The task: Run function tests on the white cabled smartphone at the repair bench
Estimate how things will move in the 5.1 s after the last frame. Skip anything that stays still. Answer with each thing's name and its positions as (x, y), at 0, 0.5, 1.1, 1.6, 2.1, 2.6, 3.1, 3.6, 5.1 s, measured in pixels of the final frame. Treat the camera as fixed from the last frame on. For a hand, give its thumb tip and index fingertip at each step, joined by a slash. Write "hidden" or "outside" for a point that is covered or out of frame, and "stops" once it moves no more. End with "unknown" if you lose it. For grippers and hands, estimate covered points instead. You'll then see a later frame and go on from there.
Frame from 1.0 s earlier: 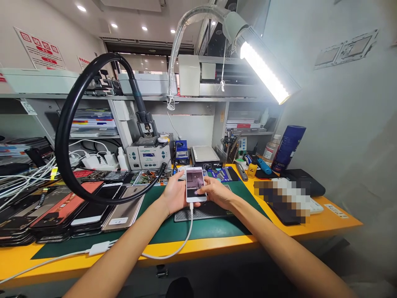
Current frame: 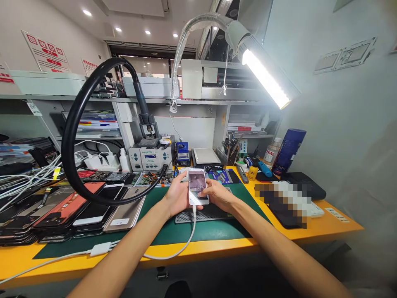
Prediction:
left hand: (190, 172)/(206, 180) (190, 171)/(207, 181) (190, 171)/(206, 179) (188, 169)/(205, 177) (186, 169)/(204, 177) (186, 169)/(205, 176) (194, 187)/(203, 178) (194, 197)/(201, 182) (191, 187)/(205, 179)
right hand: (200, 196)/(198, 185) (201, 196)/(198, 185) (202, 196)/(199, 185) (205, 196)/(197, 181) (206, 196)/(197, 181) (207, 196)/(195, 176) (208, 195)/(195, 177) (209, 193)/(197, 179) (208, 189)/(197, 178)

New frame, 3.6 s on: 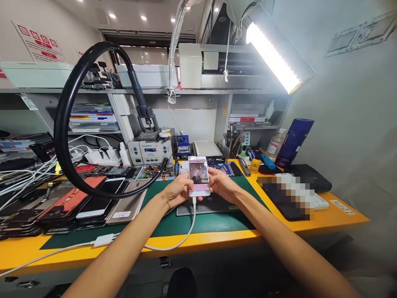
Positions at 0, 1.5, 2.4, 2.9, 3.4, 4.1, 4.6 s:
left hand: (195, 190)/(202, 175) (192, 180)/(206, 172) (193, 186)/(202, 177) (194, 189)/(205, 174) stops

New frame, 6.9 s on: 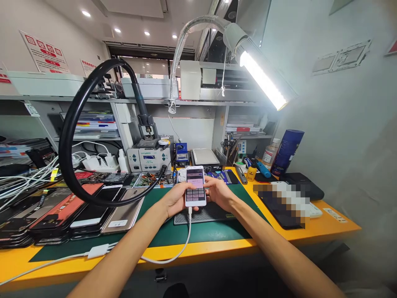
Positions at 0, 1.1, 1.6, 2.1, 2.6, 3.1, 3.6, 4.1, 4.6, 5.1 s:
left hand: (198, 188)/(202, 184) (193, 181)/(205, 181) (192, 175)/(206, 179) (189, 172)/(206, 177) (186, 169)/(206, 178) stops
right hand: (202, 187)/(194, 181) (202, 187)/(196, 182) (203, 188)/(199, 182) (201, 189)/(198, 180) (196, 195)/(197, 182) stops

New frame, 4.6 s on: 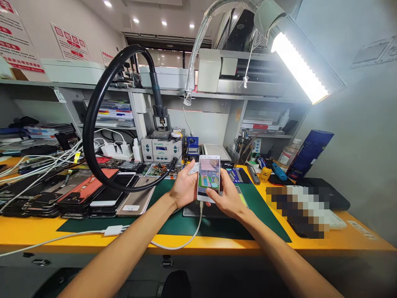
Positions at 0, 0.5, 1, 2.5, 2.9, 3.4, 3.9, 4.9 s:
left hand: (196, 161)/(220, 173) (196, 162)/(220, 173) (195, 161)/(219, 172) (198, 163)/(218, 173) (195, 161)/(213, 168) (197, 162)/(213, 169) (197, 162)/(214, 170) (201, 164)/(219, 173)
right hand: (207, 189)/(208, 172) (208, 189)/(208, 172) (215, 189)/(208, 173) (215, 182)/(208, 174) (223, 174)/(226, 181) (225, 182)/(227, 185) (221, 184)/(226, 183) (219, 190)/(208, 174)

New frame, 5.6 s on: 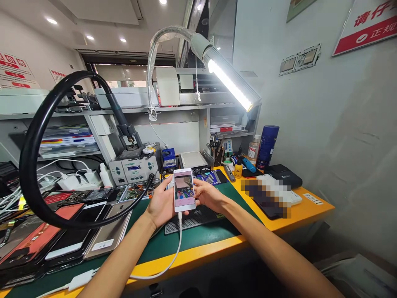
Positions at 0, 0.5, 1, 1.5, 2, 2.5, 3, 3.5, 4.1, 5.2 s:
left hand: (175, 177)/(194, 181) (174, 176)/(193, 181) (174, 176)/(194, 181) (174, 176)/(194, 182) (173, 176)/(193, 183) (177, 182)/(193, 183) (185, 202)/(189, 189) (182, 201)/(188, 189) (179, 194)/(193, 183) (178, 181)/(194, 183)

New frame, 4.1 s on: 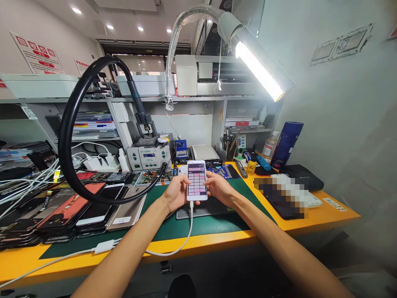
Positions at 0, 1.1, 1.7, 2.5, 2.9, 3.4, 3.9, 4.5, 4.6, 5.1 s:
left hand: (192, 183)/(205, 175) (191, 171)/(206, 175) (200, 181)/(203, 176) (190, 171)/(206, 175) (201, 178)/(204, 176) (192, 170)/(205, 174) (189, 168)/(206, 174) (202, 179)/(203, 175) (202, 181)/(204, 176) (196, 175)/(204, 175)

